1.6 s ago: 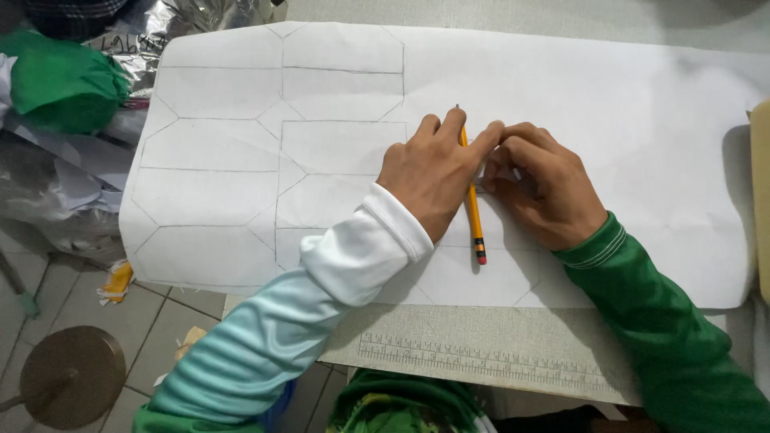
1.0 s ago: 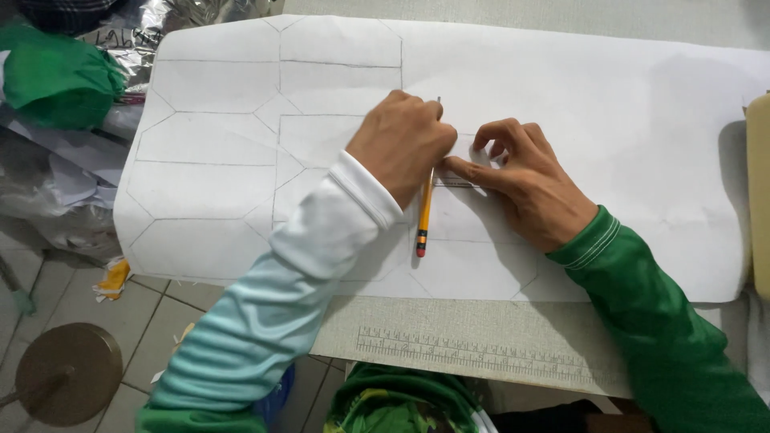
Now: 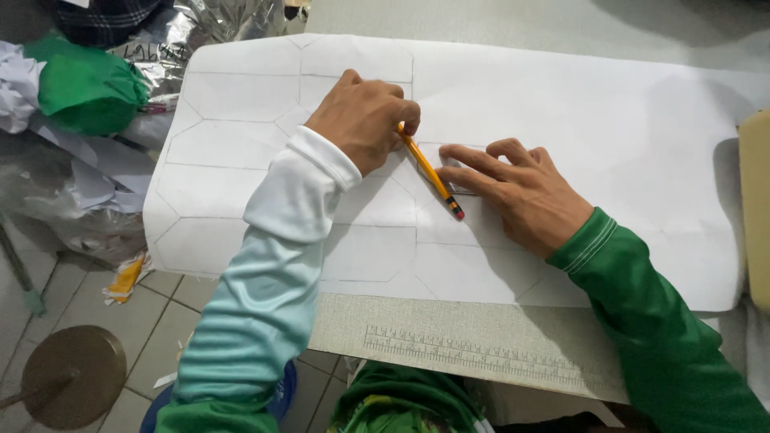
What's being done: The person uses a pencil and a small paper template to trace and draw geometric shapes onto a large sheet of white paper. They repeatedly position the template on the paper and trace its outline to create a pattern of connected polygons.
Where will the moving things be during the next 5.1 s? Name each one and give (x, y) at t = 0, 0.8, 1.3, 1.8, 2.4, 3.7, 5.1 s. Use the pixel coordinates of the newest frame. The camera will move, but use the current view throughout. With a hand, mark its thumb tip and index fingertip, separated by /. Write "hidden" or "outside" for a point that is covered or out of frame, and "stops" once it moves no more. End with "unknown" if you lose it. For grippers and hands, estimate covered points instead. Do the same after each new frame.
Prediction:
yellow pencil with red eraser: (423, 164) (332, 103) (352, 122) (374, 141) (391, 171) (383, 144) (364, 130)
left hand: (401, 140)/(404, 137) (379, 109)/(389, 103) (395, 133)/(401, 134) (405, 147)/(410, 147) (408, 162)/(404, 160) (420, 174)/(434, 181) (405, 161)/(419, 170)
right hand: (521, 198)/(439, 173) (503, 189)/(432, 176) (501, 188)/(432, 176) (500, 190)/(432, 174) (494, 189)/(430, 172) stops

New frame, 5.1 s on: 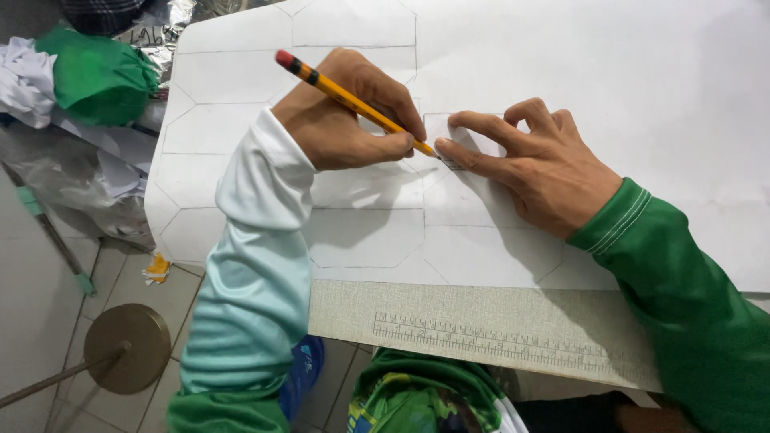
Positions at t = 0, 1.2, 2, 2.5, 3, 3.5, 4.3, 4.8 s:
yellow pencil with red eraser: (359, 106) (347, 92) (350, 91) (364, 98) (335, 51) (373, 71) (390, 45) (391, 46)
small white paper template: (488, 142) (489, 141) (487, 140) (487, 141) (535, 130) (602, 108) (485, 89) (492, 82)
left hand: (406, 138)/(422, 147) (394, 125)/(407, 134) (403, 126)/(409, 135) (409, 135)/(418, 143) (376, 33)/(395, 25) (422, 114)/(418, 38) (431, 82)/(421, 5) (432, 82)/(425, 10)
right hand: (508, 162)/(440, 148) (505, 162)/(441, 145) (505, 161)/(440, 147) (507, 161)/(440, 148) (525, 157)/(498, 115) (588, 107)/(588, 61) (535, 105)/(545, 71) (543, 86)/(557, 64)

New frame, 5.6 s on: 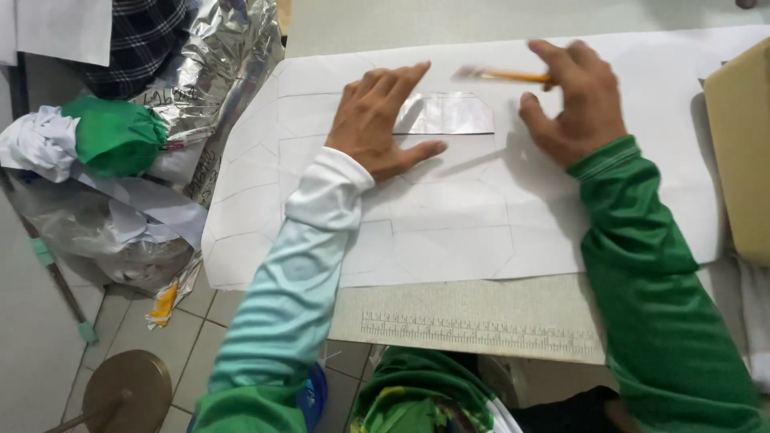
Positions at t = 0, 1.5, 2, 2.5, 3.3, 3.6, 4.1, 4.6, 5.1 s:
yellow pencil with red eraser: (517, 77) (523, 208) (512, 215) (520, 217) (512, 223) (511, 223) (515, 226) stops
small white paper template: (443, 114) (465, 205) (467, 204) (467, 204) (474, 204) stops
large white paper sheet with traced polygons: (433, 160) (454, 245) stops
left hand: (444, 148)/(426, 66) (427, 205)/(431, 184) (429, 202)/(431, 196) (427, 203)/(431, 195) (433, 195)/(439, 190) stops
right hand: (527, 95)/(531, 41) (520, 210)/(511, 195) (528, 210)/(516, 185) (528, 219)/(516, 187) (532, 213)/(515, 194) stops

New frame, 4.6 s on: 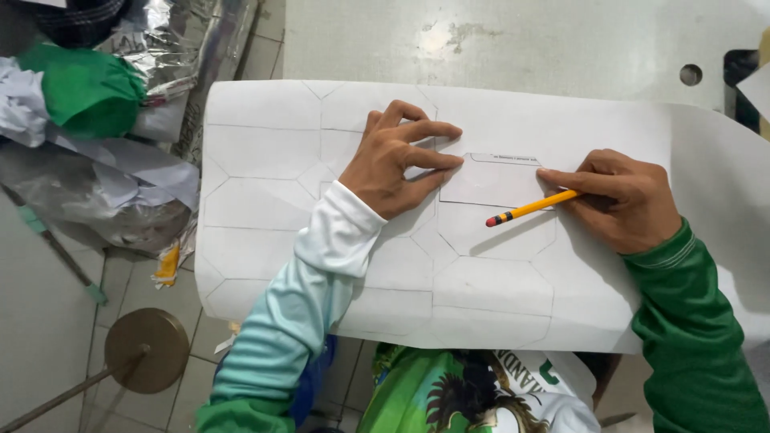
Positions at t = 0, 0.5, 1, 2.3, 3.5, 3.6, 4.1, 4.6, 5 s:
small white paper template: (498, 180) (502, 181) (506, 178) (501, 179) (514, 180) (514, 180) (515, 179) (502, 177) (502, 177)
left hand: (455, 170)/(462, 169) (458, 170)/(465, 167) (454, 167)/(467, 164) (449, 166)/(485, 161) (525, 192)/(538, 190) (526, 193)/(540, 190) (525, 192)/(537, 190) (476, 185)/(478, 179) (474, 184)/(472, 184)

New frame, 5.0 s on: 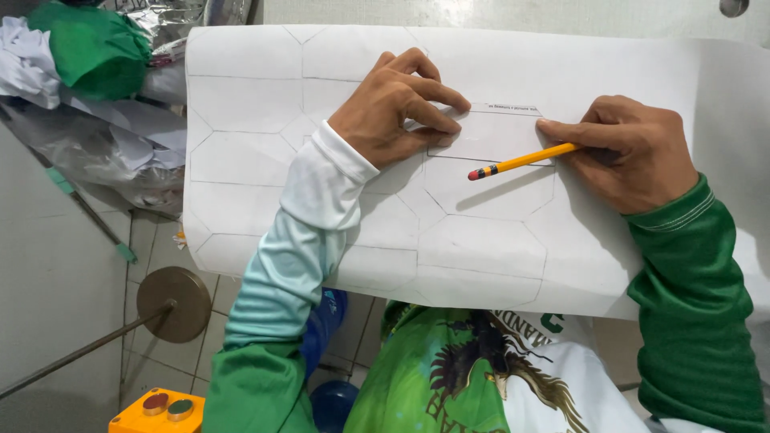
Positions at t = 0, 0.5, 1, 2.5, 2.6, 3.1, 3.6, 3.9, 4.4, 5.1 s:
yellow pencil with red eraser: (535, 156) (533, 157) (530, 157) (623, 217) (622, 215) (632, 262) (630, 215) (628, 233) (620, 225) (671, 174)
left hand: (458, 140)/(456, 140) (456, 145)/(458, 138) (470, 148)/(498, 157) (483, 149)/(543, 154) stops
right hand: (555, 144)/(543, 120) (556, 145)/(542, 122) (557, 140)/(538, 124) (584, 173)/(593, 153) (583, 172)/(592, 152) (588, 216)/(592, 195) (583, 172)/(590, 151) (585, 189)/(585, 171) (583, 184)/(583, 164) (601, 148)/(603, 125)

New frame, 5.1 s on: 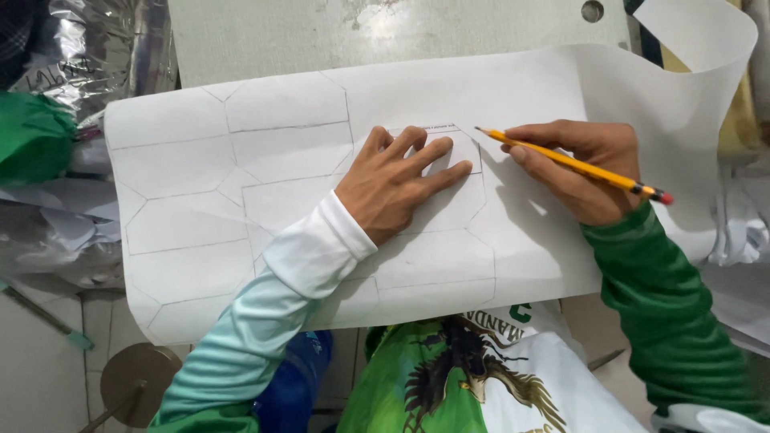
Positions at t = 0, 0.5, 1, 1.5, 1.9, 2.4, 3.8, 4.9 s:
yellow pencil with red eraser: (573, 162) (549, 145) (573, 163) (554, 148) (569, 161) (553, 142) (506, 154) (503, 166)
small white paper template: (425, 150) (424, 153) (424, 152) (426, 150) (425, 151) (424, 152) (415, 158) (414, 163)
left hand: (413, 171)/(464, 163) (415, 170)/(461, 161) (411, 171)/(462, 162) (409, 172)/(463, 164) (408, 171)/(464, 163) (409, 175)/(462, 165) (488, 224)/(446, 166) (468, 199)/(448, 163)
right hand: (512, 150)/(509, 130) (490, 143)/(483, 122) (512, 163)/(499, 142) (502, 147)/(486, 129) (516, 163)/(500, 140) (503, 125)/(483, 101) (459, 155)/(449, 137) (461, 161)/(444, 139)

